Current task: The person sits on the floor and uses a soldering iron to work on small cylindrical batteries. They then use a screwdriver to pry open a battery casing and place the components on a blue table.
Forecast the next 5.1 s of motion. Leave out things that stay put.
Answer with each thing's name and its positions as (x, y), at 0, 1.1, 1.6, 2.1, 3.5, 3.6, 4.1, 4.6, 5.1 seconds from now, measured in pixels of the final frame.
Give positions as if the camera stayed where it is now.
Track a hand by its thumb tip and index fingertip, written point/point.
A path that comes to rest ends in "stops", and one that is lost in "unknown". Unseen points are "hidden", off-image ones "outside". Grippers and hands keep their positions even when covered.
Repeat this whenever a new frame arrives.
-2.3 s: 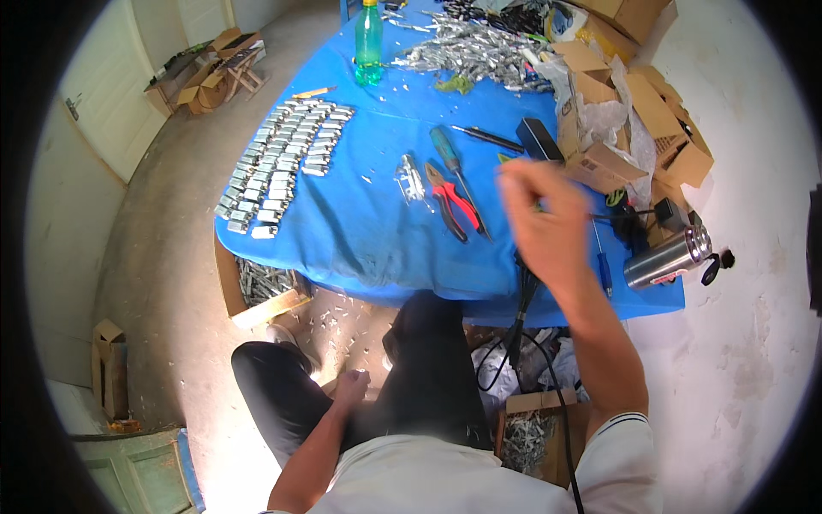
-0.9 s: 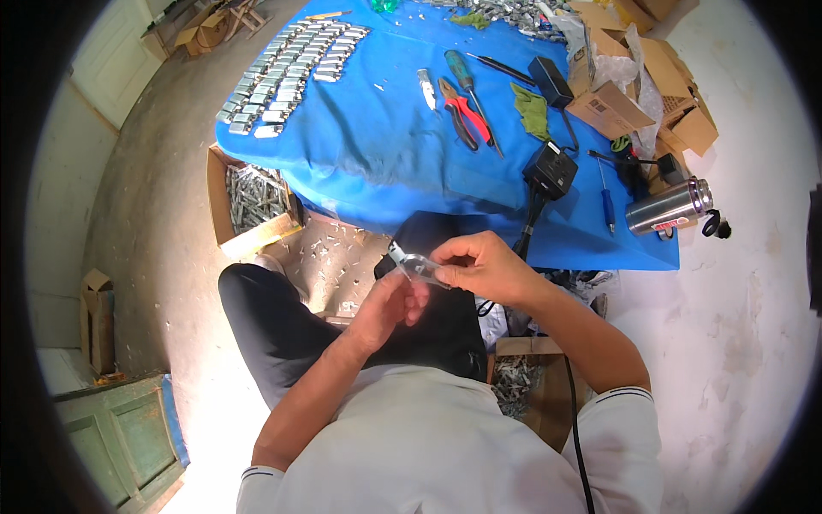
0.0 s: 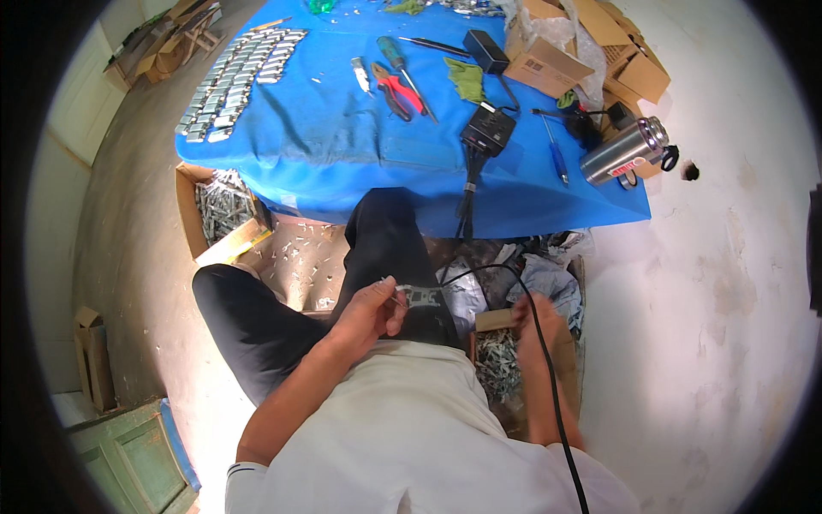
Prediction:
small metal cylinder with white prongs: (358, 69) (358, 69) (358, 69) (358, 69) (365, 223) (380, 222) (375, 256) (387, 271) (386, 278)
white plastic insert with metal pin: (366, 87) (366, 87) (366, 87) (366, 87) (388, 249) (402, 248) (408, 296) (416, 313) (413, 321)
black box with cable: (488, 130) (488, 130) (491, 117) (511, 124) stops
left hand: (390, 279)/(399, 303) (402, 292)/(409, 317) (365, 291)/(376, 309) (358, 291)/(369, 305) (386, 248)/(405, 273) (397, 251)/(413, 271) (406, 267)/(411, 288) (425, 290)/(420, 302) (413, 293)/(420, 317)
right hand: (537, 294)/(523, 297) (559, 294)/(577, 277) (478, 126)/(515, 107) (410, 74)/(411, 70) (397, 264)/(391, 225) (408, 268)/(404, 227) (417, 283)/(414, 260) (403, 271)/(406, 264) (600, 274)/(593, 277)

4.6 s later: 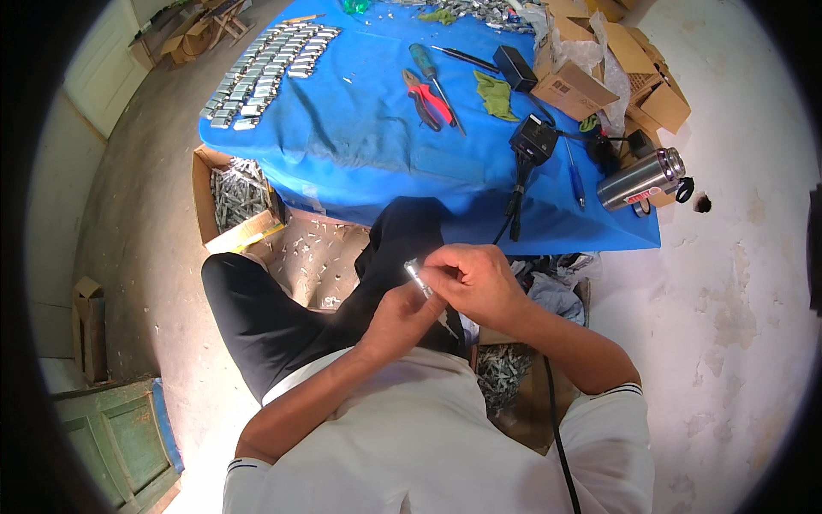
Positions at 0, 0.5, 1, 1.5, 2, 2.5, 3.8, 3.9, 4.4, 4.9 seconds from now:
small metal cylinder with white prongs: (417, 275) (416, 281) (419, 289) (430, 294) (438, 281) (434, 295) (422, 296) (417, 274) (436, 239) (414, 278)
white plastic insert with metal pin: (442, 317) (438, 325) (438, 332) (437, 338) (417, 309) (410, 309) (404, 305) (395, 298) (398, 306) (392, 297)
left hand: (446, 296)/(438, 306) (435, 298)/(437, 322) (438, 308)/(439, 325) (445, 320)/(439, 330) (431, 318)/(427, 335) (421, 313)/(416, 331) (423, 310)/(430, 319) (431, 320)/(435, 329) (412, 303)/(414, 332) (394, 295)/(409, 327)
right hand: (428, 275)/(431, 269) (608, 291)/(602, 293) (573, 346)/(573, 349) (469, 297)/(470, 277) (441, 285)/(431, 277) (441, 305)/(437, 284) (424, 300)/(433, 282) (422, 282)/(438, 267) (442, 247)/(429, 239) (423, 289)/(410, 284)

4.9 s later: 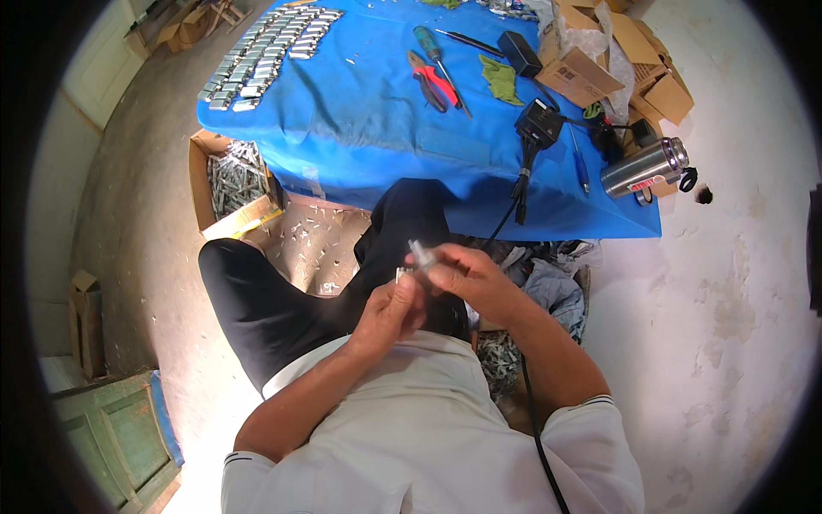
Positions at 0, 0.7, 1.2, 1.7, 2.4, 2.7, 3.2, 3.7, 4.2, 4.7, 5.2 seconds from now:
small metal cylinder with white prongs: (423, 257) (477, 261) (588, 339) (585, 283) (419, 298) (372, 275) (369, 275) (375, 274) (373, 284) (371, 278) (377, 283)
white plastic insert with metal pin: (402, 276) (457, 287) hidden hidden hidden hidden hidden hidden hidden hidden hidden
left hand: (403, 275)/(416, 307) (387, 263)/(418, 316) (389, 262)/(397, 299) (390, 267)/(392, 295) (385, 270)/(392, 296) (360, 268)/(387, 284) (344, 264)/(374, 282) (353, 268)/(372, 293) (357, 268)/(375, 296) (349, 265)/(372, 293) (357, 269)/(378, 296)
right hand: (432, 268)/(418, 264) (480, 266)/(460, 259) (596, 339)/(588, 337) (588, 289)/(579, 290) (419, 316)/(411, 298) (374, 283)/(364, 267) (372, 282)/(358, 267) (399, 271)/(390, 266) (395, 279)/(389, 273) (401, 272)/(392, 281) (398, 278)/(396, 298)

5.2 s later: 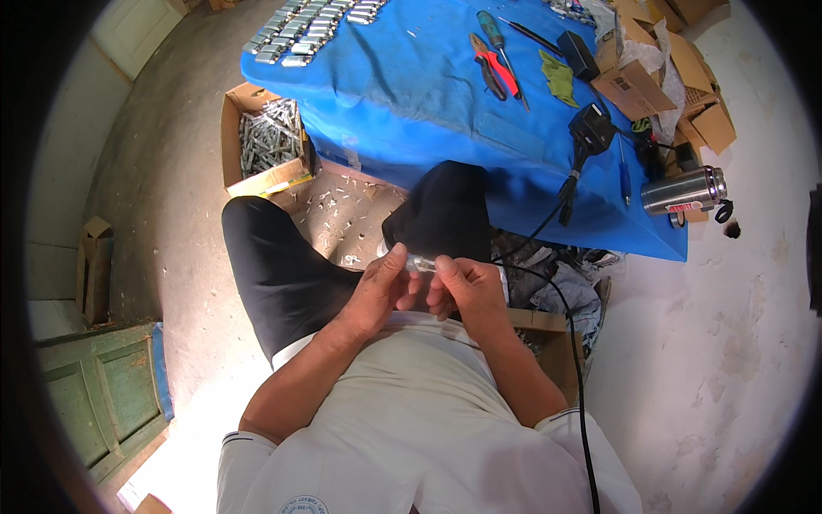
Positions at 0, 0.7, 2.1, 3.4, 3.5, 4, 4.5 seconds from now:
small metal cylinder with white prongs: (416, 263) (415, 265) (423, 255) (429, 262) (428, 262) (420, 257) (433, 264)
left hand: (397, 246)/(414, 277) (397, 245)/(417, 272) (403, 245)/(421, 273) (419, 261)/(428, 294) (419, 261)/(428, 294) (407, 252)/(424, 285) (422, 267)/(436, 287)
right hand: (440, 262)/(433, 281) (432, 274)/(422, 282) (439, 260)/(434, 259) (442, 271)/(451, 278) (439, 272)/(447, 280) (438, 268)/(433, 262) (455, 263)/(444, 251)

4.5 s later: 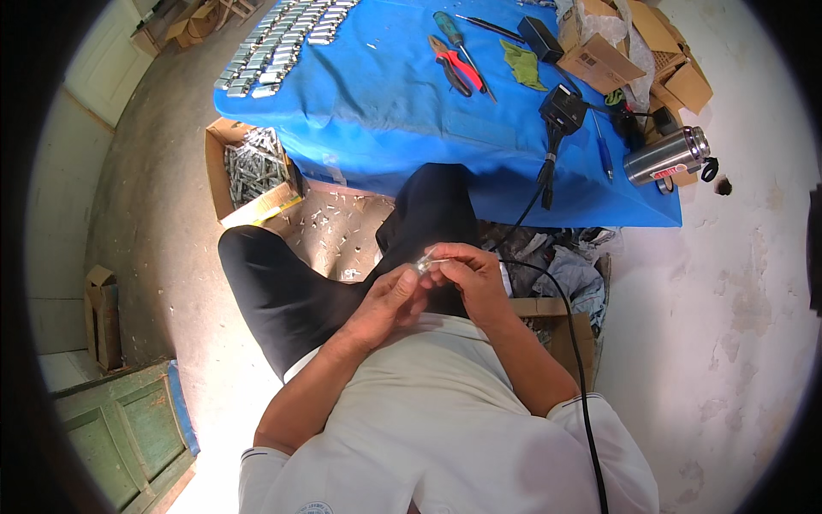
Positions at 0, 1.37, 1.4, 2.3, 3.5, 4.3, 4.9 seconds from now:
red and black pliers: (455, 64) (449, 60) (448, 60) (484, 224) (462, 297) stops
small metal cylinder with white prongs: (421, 266) (398, 265) (398, 263) (402, 259) (409, 267) stops
left hand: (410, 271)/(428, 288) (388, 270)/(406, 286) (388, 270)/(406, 286) (391, 266)/(410, 280) (405, 271)/(415, 286) stops
right hand: (443, 263)/(431, 252) (442, 81)/(459, 73) (442, 80)/(459, 73) (510, 249)/(481, 247) (473, 316)/(464, 320) (479, 313)/(471, 321) (475, 313)/(465, 308)

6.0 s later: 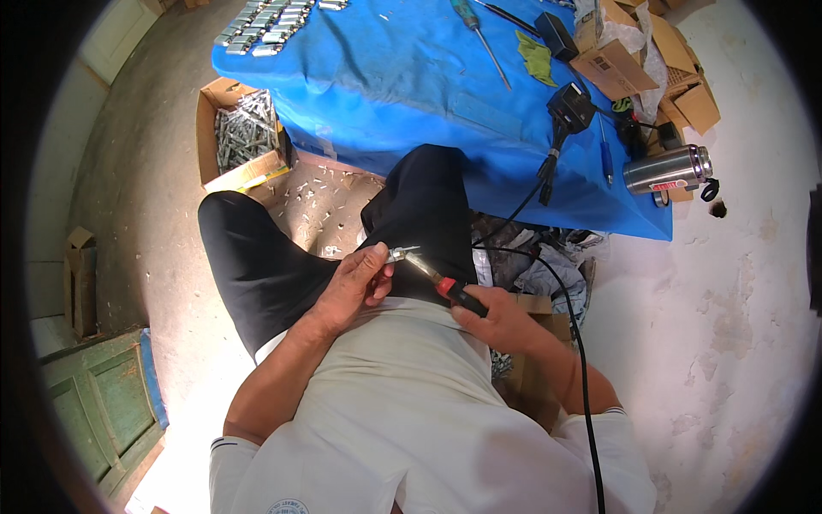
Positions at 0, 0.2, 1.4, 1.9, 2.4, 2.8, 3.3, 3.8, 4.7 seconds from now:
red and black pliers: (448, 288) (447, 293) (445, 305) (444, 303) (443, 303) (438, 314) (436, 307) (442, 299) (442, 301)
small metal cylinder with white prongs: (393, 256) (390, 261) (387, 261) (386, 271) (384, 257) (375, 274) (382, 271) stops
right hand: (456, 315)/(466, 312) (451, 319)/(460, 306) (451, 324)/(441, 326) (452, 327)/(460, 316) (470, 306)/(457, 329) (466, 308)/(469, 337) (447, 338)/(449, 331) (445, 325)/(455, 309) (448, 335)/(448, 310)

